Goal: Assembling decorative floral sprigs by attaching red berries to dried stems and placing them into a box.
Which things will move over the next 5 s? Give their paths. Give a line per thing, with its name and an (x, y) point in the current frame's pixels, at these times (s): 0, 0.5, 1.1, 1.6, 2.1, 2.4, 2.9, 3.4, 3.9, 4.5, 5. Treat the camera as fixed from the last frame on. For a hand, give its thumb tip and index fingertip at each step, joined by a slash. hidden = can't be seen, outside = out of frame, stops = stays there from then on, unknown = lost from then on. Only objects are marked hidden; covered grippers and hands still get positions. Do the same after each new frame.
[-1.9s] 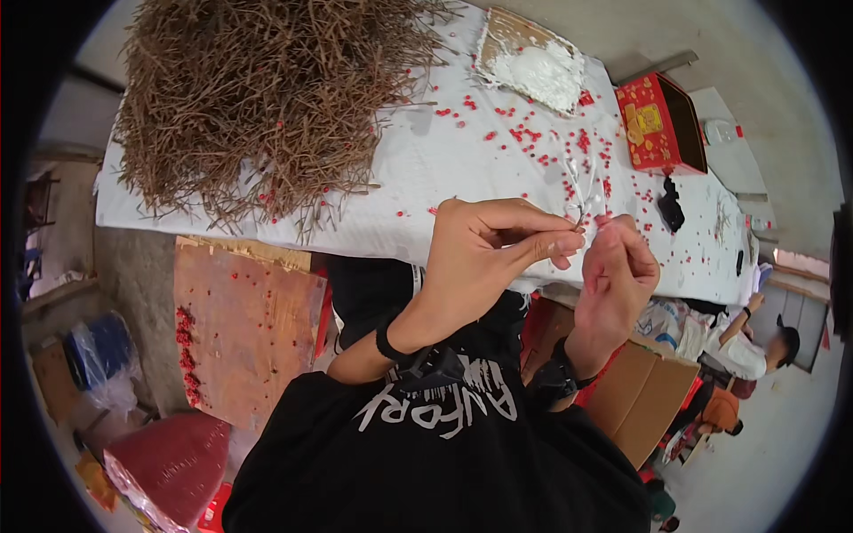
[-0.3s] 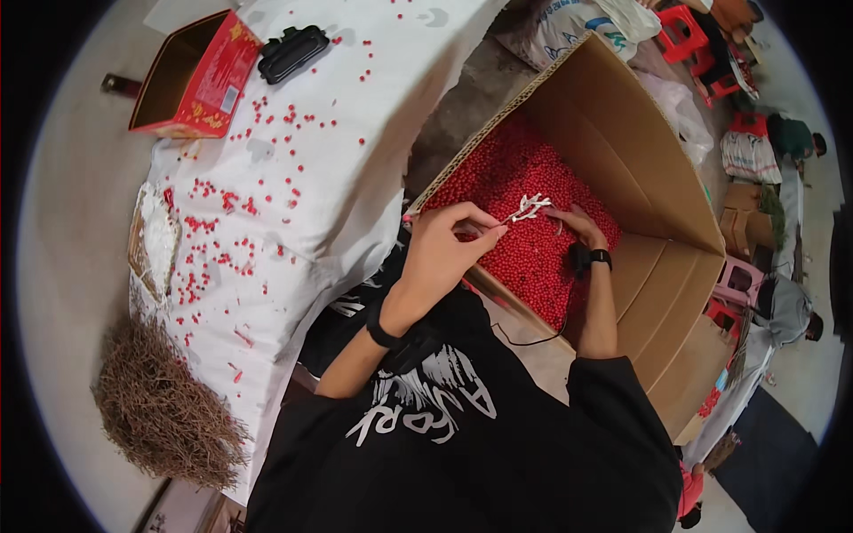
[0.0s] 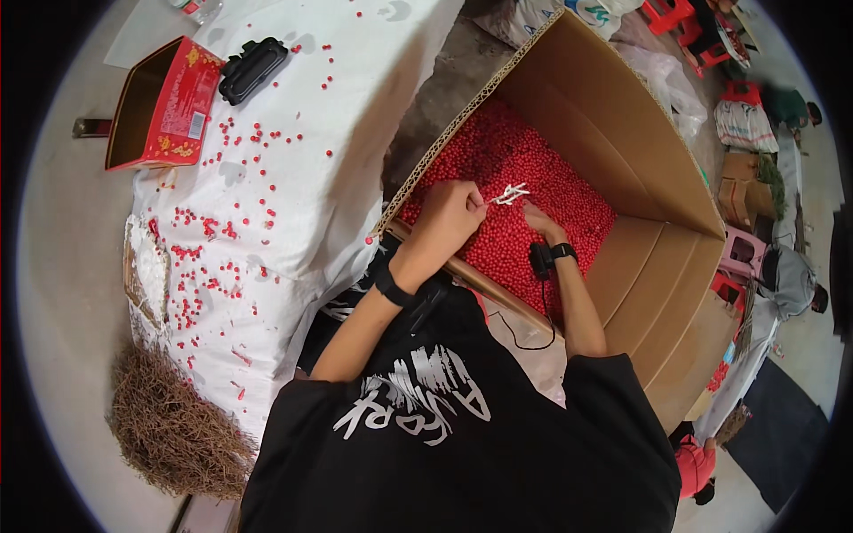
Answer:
white-coated sprig with red berries: (509, 196) (501, 192) (508, 179) (505, 184) (501, 188) (497, 190) (499, 175) (500, 160) (505, 197) (501, 191) (505, 180)
small white scoop bowl: hidden (572, 188) (571, 191) (570, 193) (540, 156) (547, 160) (565, 170) (564, 169) (561, 168) (574, 160) (583, 153)
left hand: (486, 205)/(480, 203) (477, 198)/(472, 196) (482, 180)/(475, 181) (472, 173)/(467, 168) (464, 178)/(466, 169) (476, 180)/(474, 175) (475, 177)/(474, 173) (473, 173)/(472, 171) (479, 184)/(474, 186) (485, 177)/(482, 189) (483, 174)/(480, 184)
right hand: (512, 216)/(511, 196) (578, 210)/(580, 169) (533, 193)/(528, 174) (567, 194)/(556, 169) (543, 153)/(547, 140) (539, 194)/(531, 183) (583, 185)/(586, 162) (525, 206)/(520, 195) (583, 188)/(581, 153) (515, 196)/(509, 189) (600, 163)/(607, 141)

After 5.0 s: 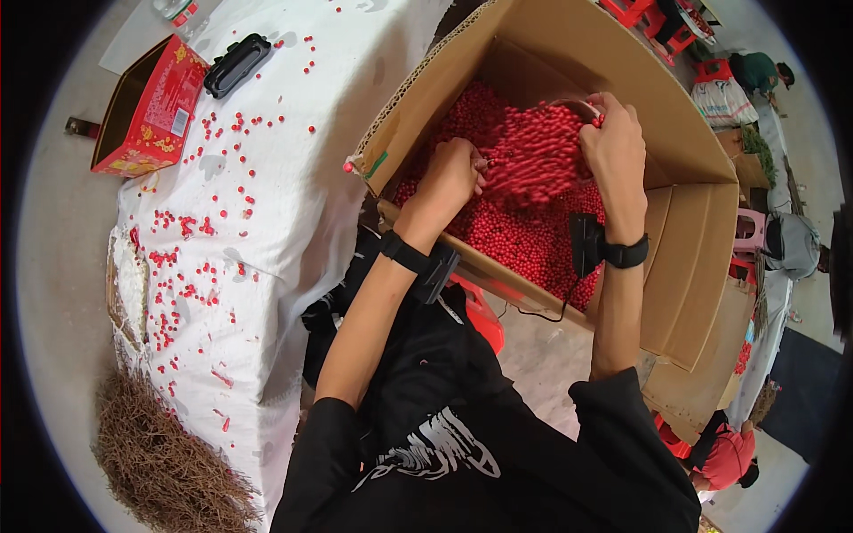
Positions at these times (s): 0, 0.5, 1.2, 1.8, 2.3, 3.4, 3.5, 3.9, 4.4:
white-coated sprig with red berries: (504, 163) (520, 157) (506, 167) (506, 144) (499, 158) (506, 156) (511, 155) (510, 145) (501, 127)
small white scoop bowl: (580, 115) (541, 178) (574, 119) (566, 116) (560, 114) (552, 143) (550, 170) (549, 209) (549, 209)
left hand: (480, 158)/(478, 170) (488, 162)/(481, 167) (472, 166)/(466, 164) (474, 164)/(478, 161) (468, 165)/(464, 160) (479, 169)/(470, 161) (484, 160)/(475, 153) (485, 162)/(477, 157) (503, 161)/(498, 163)
right hand: (598, 124)/(600, 103) (534, 183)/(529, 169) (598, 136)/(605, 115) (530, 202)/(518, 187) (584, 122)/(579, 98) (564, 142)/(576, 126) (555, 163)/(559, 149) (551, 191)/(550, 179) (567, 205)/(563, 189)

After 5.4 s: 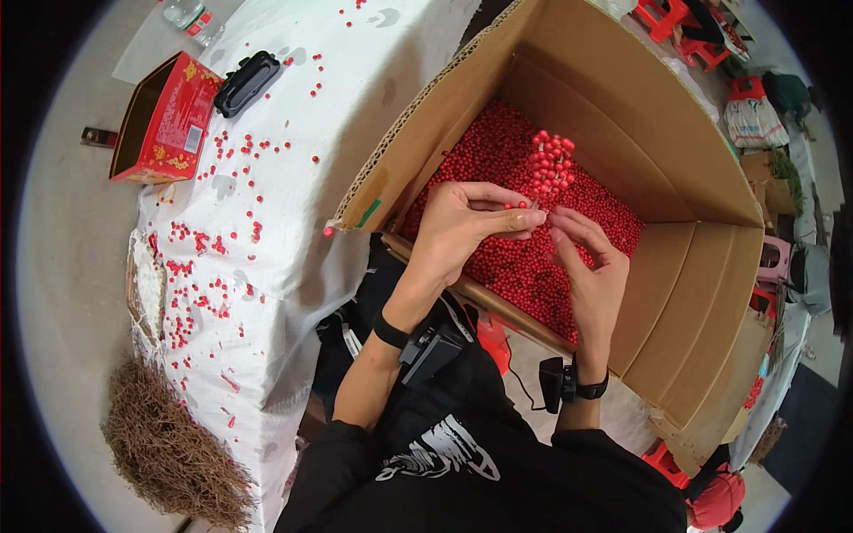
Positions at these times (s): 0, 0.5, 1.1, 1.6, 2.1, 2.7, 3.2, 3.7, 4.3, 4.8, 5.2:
white-coated sprig with red berries: (549, 165) (564, 181) (526, 165) (558, 177) (585, 168) (446, 246) (218, 440) (284, 521) (352, 517) (342, 514) (342, 514)
left hand: (528, 209)/(527, 202) (531, 217)/(530, 205) (524, 217)/(523, 207) (538, 227)/(531, 223) (527, 227)/(527, 203) (455, 307)/(470, 300) (280, 454)/(303, 448) (311, 507)/(317, 496) (360, 505)/(362, 497) (346, 504)/(347, 497) (344, 506)/(348, 498)
right hand: (561, 228)/(563, 211) (561, 224)/(551, 212) (564, 229)/(559, 217) (558, 226)/(546, 214) (578, 226)/(567, 211) (499, 291)/(480, 270) (287, 407)/(285, 401) (278, 397)/(262, 385) (206, 262)/(187, 219) (194, 261)/(180, 230) (178, 290)/(166, 266)

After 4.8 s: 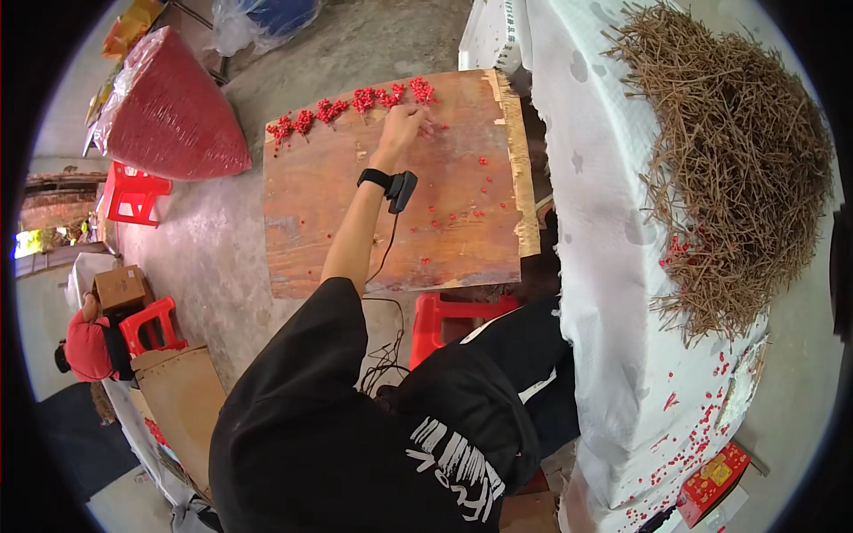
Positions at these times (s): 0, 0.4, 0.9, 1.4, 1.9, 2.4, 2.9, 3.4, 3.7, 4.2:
thin brown twig: hidden hidden hidden hidden hidden (755, 396) (722, 443) (723, 364) stops
forked brown twig: hidden hidden hidden hidden hidden hidden hidden hidden (749, 353) (732, 375)
left hand: (426, 112)/(432, 122) (426, 105)/(429, 121) (520, 172)/(516, 183) (704, 264)/(723, 243) (720, 254)/(731, 247) (725, 373)/(736, 366) (686, 428)/(700, 413) (725, 282)/(738, 274) (747, 337)/(757, 328) (731, 373)/(738, 361)
right hand: (659, 515)/(672, 510) (671, 510)/(682, 503) outside outside outside (672, 462)/(689, 454) (696, 440)/(700, 432) (695, 383)/(710, 368) (716, 380)/(739, 367) (719, 397)/(736, 382)

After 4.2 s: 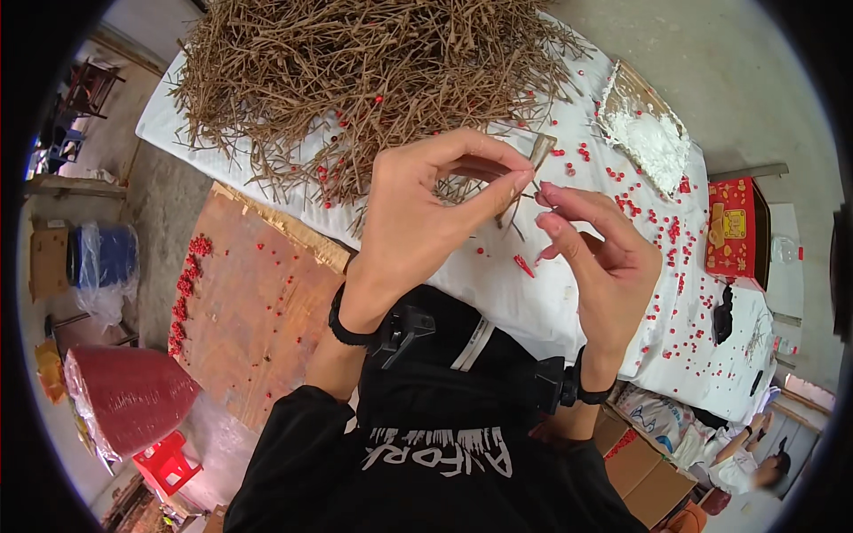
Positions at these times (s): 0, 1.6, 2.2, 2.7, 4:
forked brown twig: (536, 180) (606, 247) (635, 240) (680, 200) (678, 160)
left hand: (521, 184)/(518, 161) (575, 229)/(590, 231) (612, 223)/(625, 229) (525, 236)/(524, 227) (522, 234)/(519, 237)
right hand: (552, 219)/(562, 176) (639, 285)/(655, 260) (641, 288)/(656, 269) (688, 228)/(695, 213) (707, 194)/(703, 186)

